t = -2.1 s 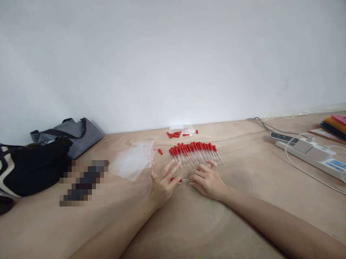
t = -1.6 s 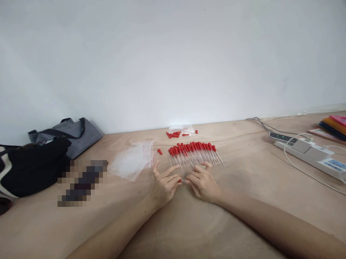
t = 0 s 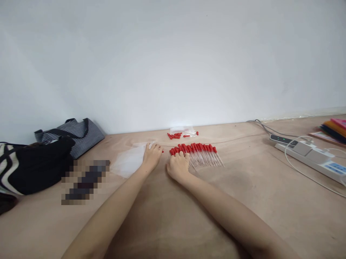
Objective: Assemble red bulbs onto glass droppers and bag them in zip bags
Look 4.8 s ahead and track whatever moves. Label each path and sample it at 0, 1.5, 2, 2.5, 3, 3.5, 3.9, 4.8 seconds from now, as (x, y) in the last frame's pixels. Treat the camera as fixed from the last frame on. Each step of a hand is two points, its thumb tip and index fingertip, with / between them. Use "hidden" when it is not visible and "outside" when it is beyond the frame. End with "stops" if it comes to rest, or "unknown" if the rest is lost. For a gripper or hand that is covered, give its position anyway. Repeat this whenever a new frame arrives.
red rubber bulb: (162, 151) (179, 178) (178, 178) (178, 181) (179, 183) (175, 184) (174, 171) (168, 150)
clear glass dropper tube: hidden (189, 179) (189, 178) (187, 182) (187, 183) (185, 183) (184, 174) (172, 160)
left hand: (160, 151)/(163, 153) (178, 180)/(183, 178) (179, 180)/(182, 178) (178, 181)/(181, 183) (180, 184)/(183, 186) (179, 184)/(181, 186) (176, 175)/(170, 161) (173, 152)/(165, 146)
right hand: (169, 163)/(172, 161) (196, 179)/(195, 181) (195, 181)/(194, 184) (196, 183)/(193, 187) (194, 181)/(192, 185) (188, 180)/(189, 186) (189, 173)/(188, 181) (195, 176)/(193, 178)

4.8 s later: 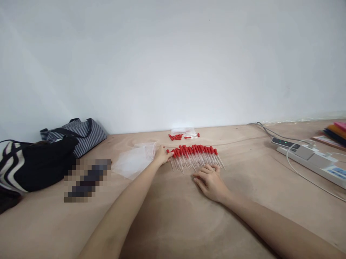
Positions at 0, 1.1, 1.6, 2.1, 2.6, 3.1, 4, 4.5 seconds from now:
clear zip bag: hidden (136, 164) (146, 179) (169, 187) (169, 186) (170, 187) (174, 188) (174, 189)
left hand: (174, 153)/(167, 147) (147, 174)/(143, 169) (157, 186)/(156, 190) (180, 208)/(181, 181) (186, 204)/(182, 179) stops
right hand: (196, 177)/(193, 179) (200, 208)/(188, 187) (200, 208)/(188, 186) (198, 204)/(187, 188) (198, 203)/(187, 189) (192, 219)/(180, 199) (198, 157)/(197, 157) (192, 145)/(193, 145)

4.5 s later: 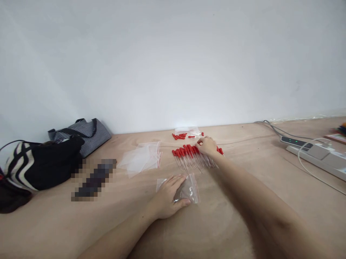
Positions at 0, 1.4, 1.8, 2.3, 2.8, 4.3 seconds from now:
clear zip bag: (179, 189) (181, 189) (185, 188) stops
glass dropper with red bulb: (199, 146) (198, 186) (191, 192) (194, 192) stops
glass dropper with red bulb: hidden hidden hidden hidden (192, 147) (195, 188)
left hand: (190, 203)/(187, 178) (191, 200)/(190, 174) (194, 204)/(191, 175) (185, 201)/(186, 185) stops
right hand: (196, 144)/(198, 144) (201, 183)/(203, 184) (199, 190)/(194, 193) (206, 156)/(204, 158) (188, 145)/(189, 146) (209, 160)/(208, 162)

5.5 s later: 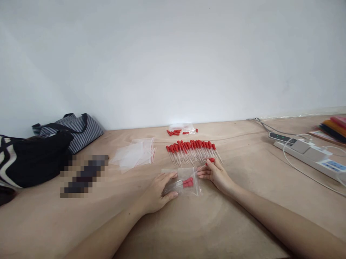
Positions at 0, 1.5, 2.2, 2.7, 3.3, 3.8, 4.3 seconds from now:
glass dropper with red bulb: (208, 163) (182, 181) stops
glass dropper with red bulb: hidden (205, 144) (210, 157) (194, 167) (183, 174) (182, 177) (182, 177)
right hand: (205, 159)/(206, 161) (200, 143)/(203, 140) (210, 153)/(212, 153) (194, 166)/(199, 164) (188, 173)/(185, 174) (194, 170)/(198, 174) (196, 143)/(200, 145)

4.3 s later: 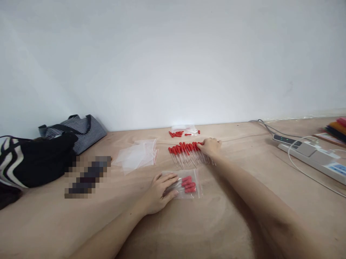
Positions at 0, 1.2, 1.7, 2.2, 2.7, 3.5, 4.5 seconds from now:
glass dropper with red bulb: (203, 145) (212, 163) (196, 171) (190, 175) (186, 176) stops
right hand: (198, 144)/(202, 146) (209, 159)/(215, 160) (195, 172)/(197, 172) (193, 178)/(190, 178) (190, 173)/(196, 181) (189, 181)/(185, 173) (191, 184)/(195, 186)

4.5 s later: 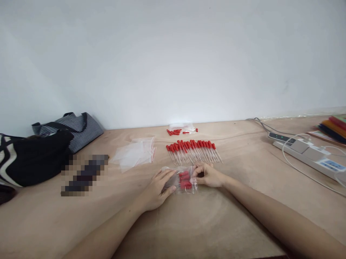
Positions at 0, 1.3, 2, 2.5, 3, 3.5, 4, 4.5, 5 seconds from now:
clear zip bag: (179, 180) (177, 180) (175, 181) (167, 173) (165, 170) (163, 167) stops
glass dropper with red bulb: (184, 187) hidden (178, 189) (163, 178) hidden hidden hidden hidden hidden
glass dropper with red bulb: (184, 184) hidden (179, 185) (165, 176) hidden hidden hidden hidden hidden
glass dropper with red bulb: (182, 181) hidden (179, 181) (167, 173) hidden hidden hidden hidden hidden
glass dropper with red bulb: (182, 177) hidden (179, 177) (169, 171) hidden hidden hidden hidden hidden
glass dropper with red bulb: (182, 173) (180, 173) (179, 173) (172, 169) (169, 167) hidden hidden hidden hidden
left hand: (174, 187)/(177, 172) (174, 188)/(177, 171) (172, 188)/(178, 175) (153, 169)/(160, 165) (162, 186)/(165, 171) (161, 184)/(161, 180) (163, 179)/(165, 179) (165, 177)/(166, 179) (159, 179)/(160, 179)
right hand: (188, 181)/(192, 183) (187, 181)/(195, 188) (189, 185)/(190, 187) (193, 176)/(193, 178) (184, 177)/(182, 171) (173, 173)/(175, 176) stops

